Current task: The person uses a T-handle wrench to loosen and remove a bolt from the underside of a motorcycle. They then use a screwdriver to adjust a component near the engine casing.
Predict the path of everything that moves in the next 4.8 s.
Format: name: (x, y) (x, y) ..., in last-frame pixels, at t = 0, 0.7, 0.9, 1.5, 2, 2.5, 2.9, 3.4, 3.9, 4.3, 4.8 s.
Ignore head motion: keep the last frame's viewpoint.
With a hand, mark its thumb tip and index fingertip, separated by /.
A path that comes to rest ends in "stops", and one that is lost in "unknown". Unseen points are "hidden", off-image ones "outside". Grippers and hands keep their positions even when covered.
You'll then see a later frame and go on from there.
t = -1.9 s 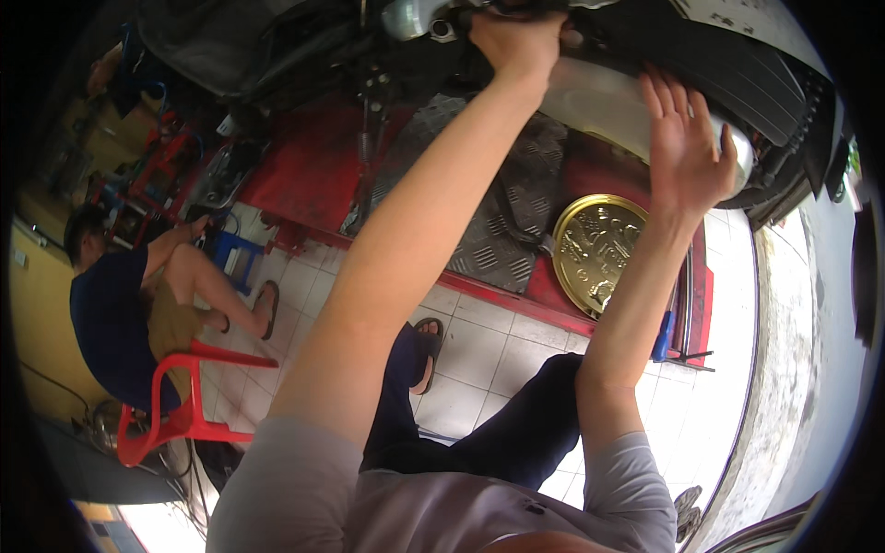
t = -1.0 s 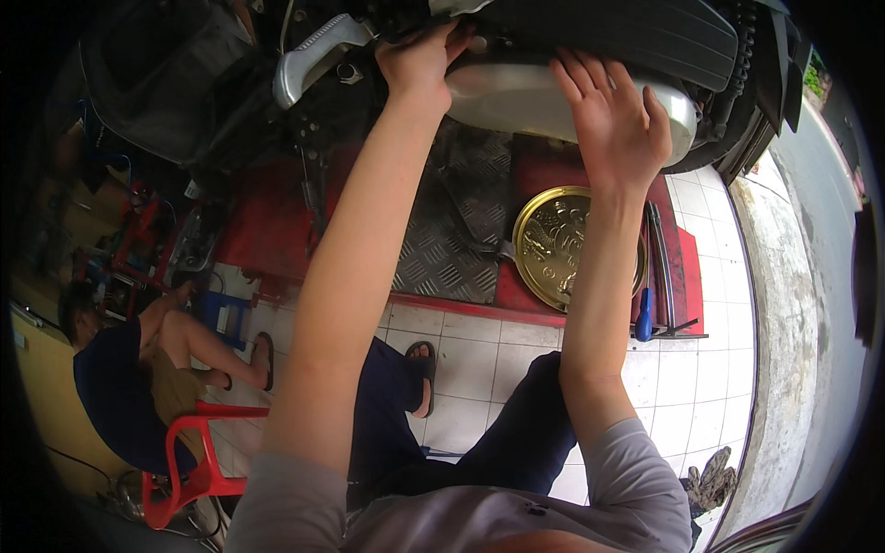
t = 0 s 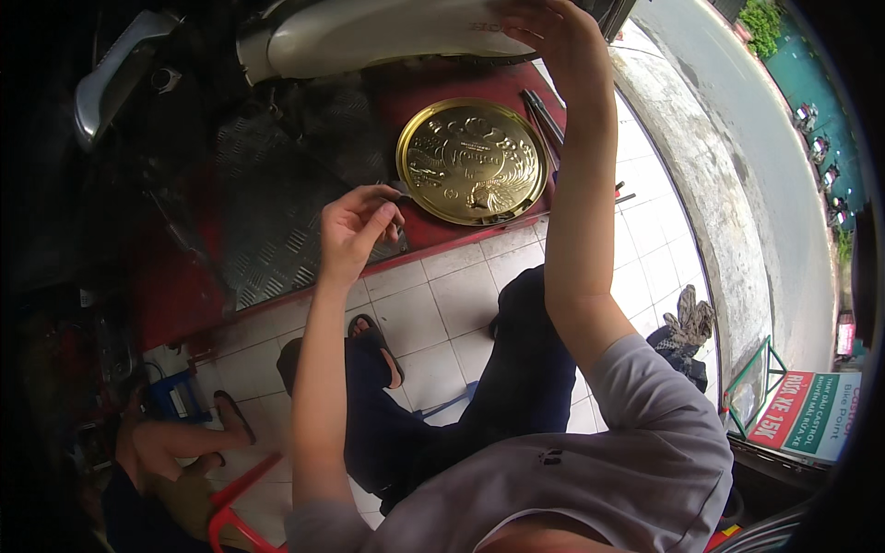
metal T-handle socket wrench: (545, 122) (545, 122) (558, 176) (579, 186) (558, 222) (400, 299) (235, 197) (253, 158) (260, 156) (268, 141) (412, 60)
left hand: (391, 207)/(396, 195) (459, 246)/(461, 233) (471, 248)/(473, 235) (487, 257)/(488, 247) (485, 255)/(487, 245) (500, 194)/(507, 169) (532, 272)/(548, 237) (490, 227)/(503, 214) (494, 230)/(507, 221) (491, 231)/(507, 219) (437, 181)/(397, 71)
right hand: (553, 1)/outside (611, 190)/(629, 183) (596, 206)/(617, 186) (633, 178)/(634, 170) (658, 185)/(652, 214) (753, 266)/(698, 296) (817, 240)/(673, 293) (791, 148)/(614, 237) (806, 223)/(624, 273) (828, 201)/(625, 263) (814, 163)/(633, 239)

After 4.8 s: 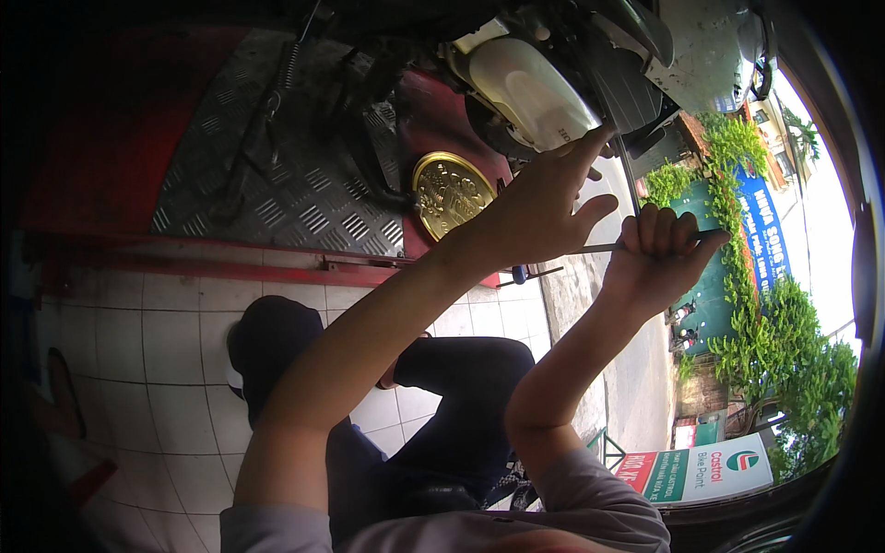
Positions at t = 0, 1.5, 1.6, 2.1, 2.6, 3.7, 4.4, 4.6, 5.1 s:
metal T-handle socket wrench: (624, 155) (653, 155) (658, 152) (639, 145) (639, 174) (642, 120) (646, 126) (653, 125) (662, 133)
left hand: (611, 209)/(615, 152) (650, 202)/(650, 138) (640, 234)/(625, 213) (640, 192)/(621, 152) (703, 168)/(690, 139) (626, 257)/(551, 190) (640, 224)/(633, 132) (627, 256)/(654, 177) (648, 237)/(693, 147)
right hand: (729, 237)/(681, 253) (753, 182)/(683, 143) (763, 185)/(710, 135) (683, 236)/(668, 214) (610, 191)/(574, 172) (637, 130)/(613, 106) (629, 130)/(610, 98) (633, 127)/(615, 98) (649, 143)/(638, 121)

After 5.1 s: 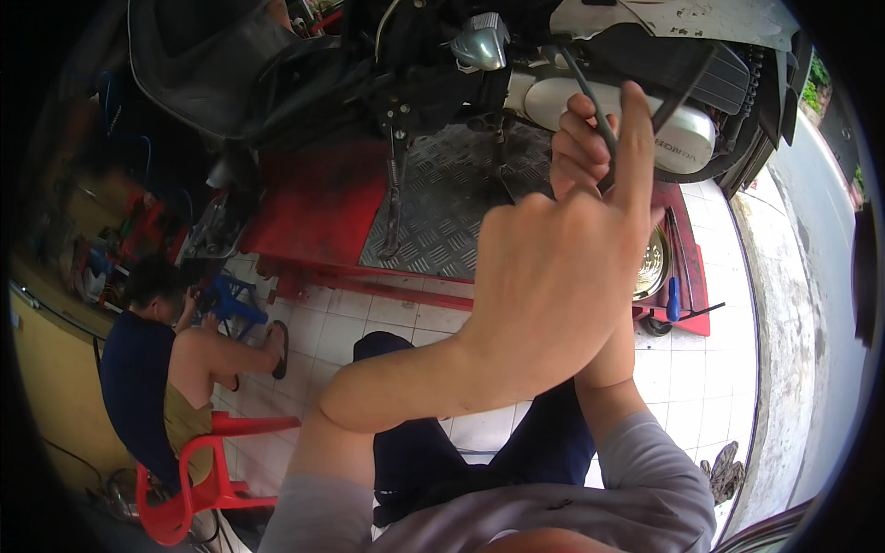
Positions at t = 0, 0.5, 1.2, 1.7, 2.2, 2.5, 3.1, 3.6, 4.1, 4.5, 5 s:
metal T-handle socket wrench: (595, 108) (564, 108) (561, 113) (570, 108) (555, 110) (551, 114) (553, 109) (595, 101) (566, 131) (557, 127) (552, 243)
left hand: (643, 233)/(604, 101) (565, 275)/(528, 190) (618, 281)/(571, 166) (575, 241)/(512, 133) (610, 281)/(596, 173) (609, 252)/(575, 133) (578, 196)/(611, 115) (546, 222)/(572, 205) (527, 245)/(497, 205) (509, 230)/(497, 196) (504, 316)/(505, 304)
right hand: (616, 123)/(583, 110) (580, 116)/(547, 107) (578, 110)/(542, 96) (574, 107)/(537, 93) (566, 104)/(535, 93) (563, 101)/(532, 90) (570, 109)/(537, 96) (603, 108)/(565, 96) (544, 112)/(525, 151) (533, 127)/(520, 159) (545, 199)/(551, 211)

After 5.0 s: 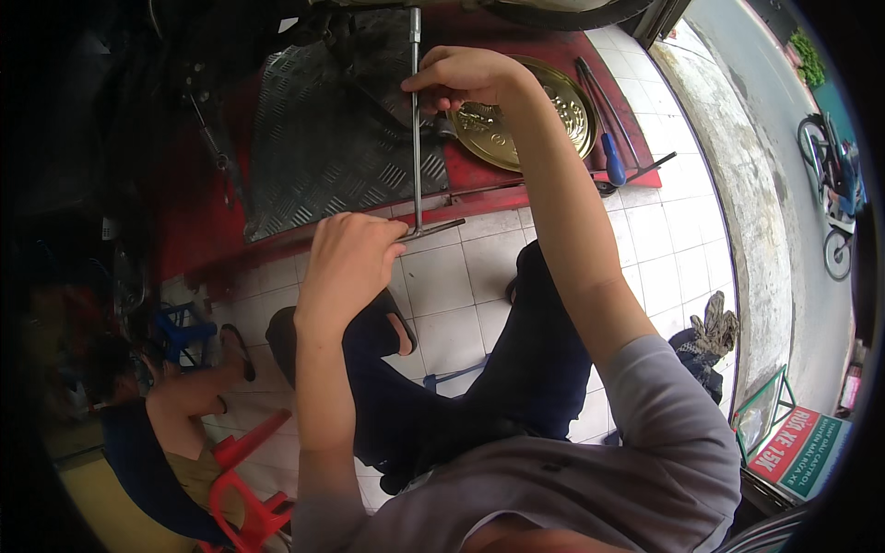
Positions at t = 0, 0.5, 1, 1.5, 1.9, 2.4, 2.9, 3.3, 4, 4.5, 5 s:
metal T-handle socket wrench: (416, 138) (421, 155) (341, 179) (329, 175) (337, 165) stops
blue-handled screwdriver: (607, 138) (607, 138) (607, 138) (607, 138) (607, 138) (607, 138) (600, 149) (607, 115) (567, 117) (448, 418) (403, 515)
small dark screw: hidden hidden hidden hidden hidden hidden hidden hidden hidden (324, 308) (176, 497)
left hand: (398, 245)/(395, 231) (457, 248)/(448, 248) (383, 229)/(379, 227) (366, 232)/(363, 227) (357, 220)/(352, 220) (330, 216)/(325, 216) (438, 196)/(438, 180) (517, 150)/(527, 141) (318, 261)/(322, 248) (318, 320)/(323, 308) (203, 510)/(189, 496)
right hand: (400, 88)/(416, 99) (399, 126)/(424, 132) (350, 132)/(355, 129) (586, 98)/(601, 106) (622, 127)/(624, 122) (604, 133)/(620, 139) (591, 135)/(608, 138) (596, 114)/(612, 114) (572, 125)/(581, 117) (472, 390)/(480, 365) (430, 465)/(451, 444)

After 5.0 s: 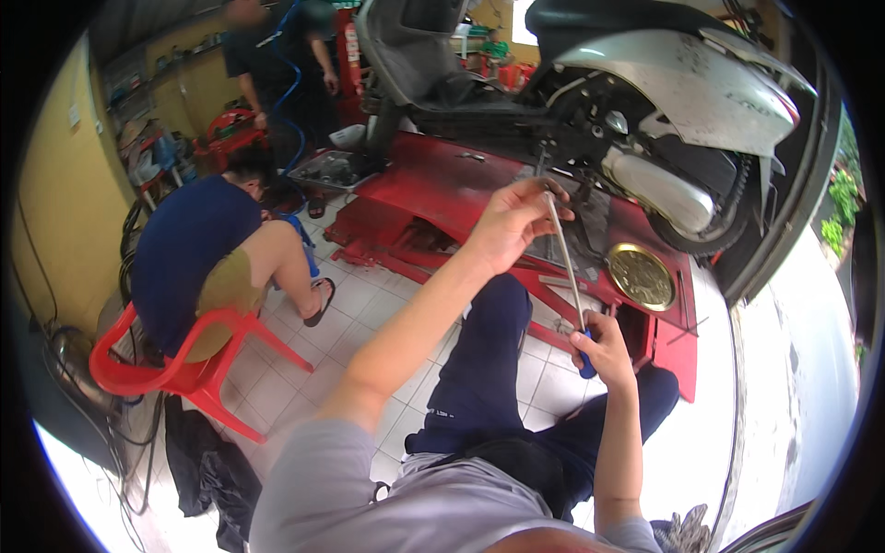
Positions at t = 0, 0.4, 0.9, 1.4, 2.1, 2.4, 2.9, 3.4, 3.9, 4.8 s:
blue-handled screwdriver: (578, 307) (592, 304) (608, 305) (625, 289) (688, 248) (745, 230) (755, 227) (744, 212) (735, 203) (731, 194)
small dark screw: (545, 187) (564, 194) (589, 204) (601, 195) (599, 166) (668, 153) (695, 164) (697, 145) hidden hidden
left hand: (550, 199)/(557, 192) (558, 197)/(568, 193) (583, 205)/(593, 205) (592, 190)/(603, 194) (594, 165)/(604, 166) (666, 154)/(674, 156) (692, 160)/(694, 163) (696, 146)/(698, 145) (702, 172)/(695, 140) (705, 165)/(696, 151)
right hand: (567, 336)/(578, 339) (585, 337)/(593, 342) (605, 338)/(609, 345) (619, 327)/(634, 335) (697, 286)/(690, 268) (760, 259)/(763, 257) (756, 248)/(764, 250) (734, 230)/(747, 231) (721, 222)/(733, 220) (721, 213)/(733, 210)

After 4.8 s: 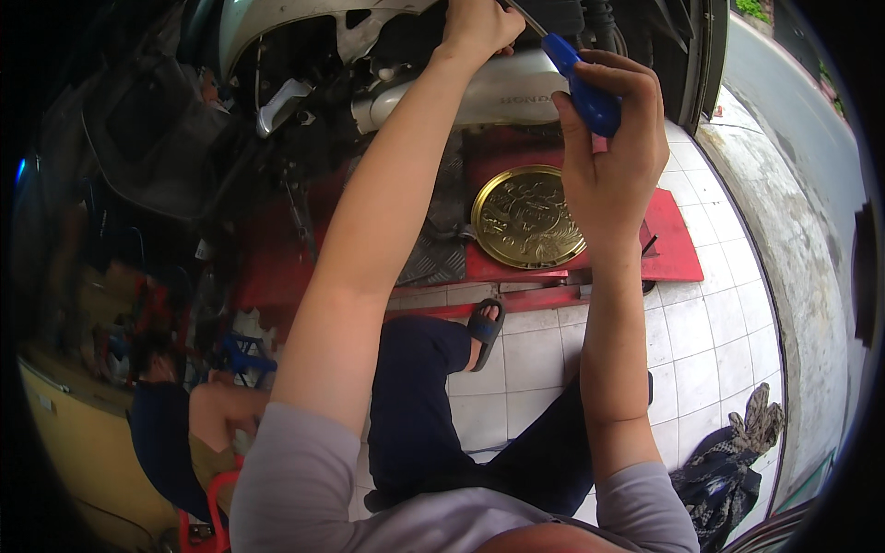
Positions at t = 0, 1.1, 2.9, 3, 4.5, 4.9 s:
blue-handled screwdriver: (548, 40) (549, 25) (585, 21) (581, 20) (544, 33) (540, 3)
left hand: (516, 6)/outside (506, 4)/outside (589, 141)/(533, 14) (585, 138)/(540, 15) (546, 47)/(585, 34) (554, 22)/(566, 24)
right hand: (563, 93)/(587, 69) (571, 82)/(611, 50) (627, 38)/(674, 82) (621, 33)/(667, 89) (635, 54)/(650, 110) (599, 32)/(639, 35)

